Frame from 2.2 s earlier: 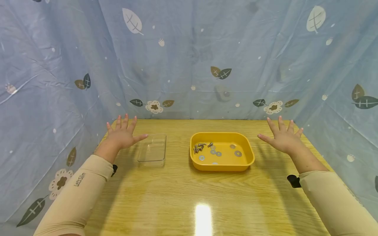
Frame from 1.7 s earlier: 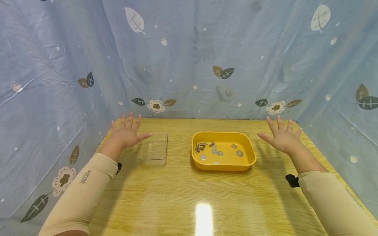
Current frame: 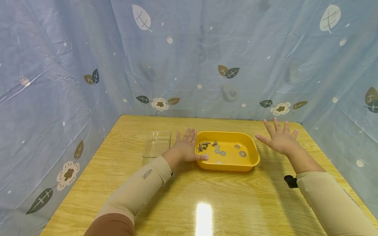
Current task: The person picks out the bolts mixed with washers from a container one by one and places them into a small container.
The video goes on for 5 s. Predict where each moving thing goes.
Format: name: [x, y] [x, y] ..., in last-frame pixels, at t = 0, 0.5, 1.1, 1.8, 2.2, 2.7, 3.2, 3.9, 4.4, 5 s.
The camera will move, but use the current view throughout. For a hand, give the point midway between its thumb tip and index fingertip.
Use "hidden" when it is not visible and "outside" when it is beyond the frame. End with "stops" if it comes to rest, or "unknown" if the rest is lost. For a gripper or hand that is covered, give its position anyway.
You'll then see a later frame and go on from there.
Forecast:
right hand: [263, 127] [255, 121] [232, 122] [217, 130] [215, 136] [216, 143] [218, 148] stops

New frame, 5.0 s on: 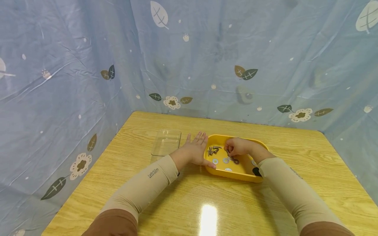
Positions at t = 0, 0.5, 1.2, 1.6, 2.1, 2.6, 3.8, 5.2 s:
short metal bolt: [229, 153] [229, 150] [232, 136] [234, 133] [232, 132] [231, 131] [220, 130] [175, 135]
left hand: [213, 151] [213, 151] [213, 152] [210, 148] [178, 138] [157, 140] [160, 144] [163, 146]
right hand: [229, 154] [231, 151] [233, 138] [236, 135] [234, 134] [232, 133] [222, 132] [176, 137]

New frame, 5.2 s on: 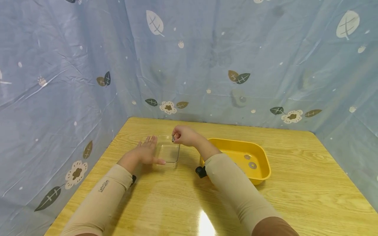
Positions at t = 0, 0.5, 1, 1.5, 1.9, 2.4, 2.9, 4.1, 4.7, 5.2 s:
short metal bolt: [173, 138] [171, 144] [164, 155] stops
right hand: [174, 140] [171, 147] [168, 150] [172, 143] [188, 135] [216, 132] [229, 133] [228, 136] [224, 139] [220, 145]

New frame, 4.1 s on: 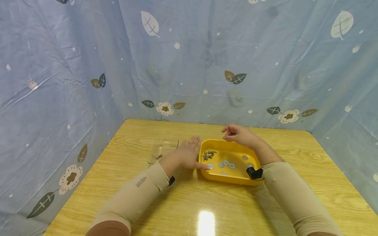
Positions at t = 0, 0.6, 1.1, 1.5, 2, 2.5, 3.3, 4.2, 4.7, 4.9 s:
thin metal bolt: hidden hidden [213, 152] [213, 152] [213, 152] [213, 152] [213, 154] [215, 155] [219, 143] [222, 140]
right hand: [224, 136] [220, 139] [216, 145] [217, 154] [220, 158] [217, 156] [215, 156] [217, 157] [220, 145] [223, 141]

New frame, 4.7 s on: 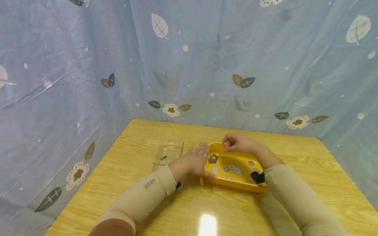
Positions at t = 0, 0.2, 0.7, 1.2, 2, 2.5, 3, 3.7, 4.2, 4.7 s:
thin metal bolt: [225, 147] [228, 144] [233, 137] [233, 136] [230, 139] [230, 138] [228, 137] [202, 137] [181, 138] [168, 146]
left hand: [214, 162] [214, 162] [214, 162] [205, 154] [164, 146] [162, 151] stops
right hand: [225, 148] [228, 145] [234, 139] [235, 137] [231, 139] [232, 138] [228, 136] [202, 137] [180, 138] [168, 147]

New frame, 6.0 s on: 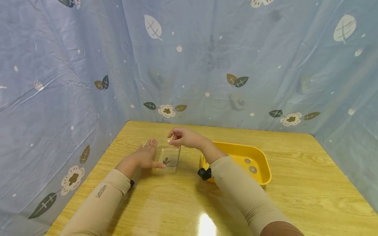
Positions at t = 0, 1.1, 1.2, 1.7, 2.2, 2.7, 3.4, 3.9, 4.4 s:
right hand: [169, 142] [211, 133] [214, 134] [227, 138] [230, 142] [229, 142] [224, 146] [218, 155] [215, 157]

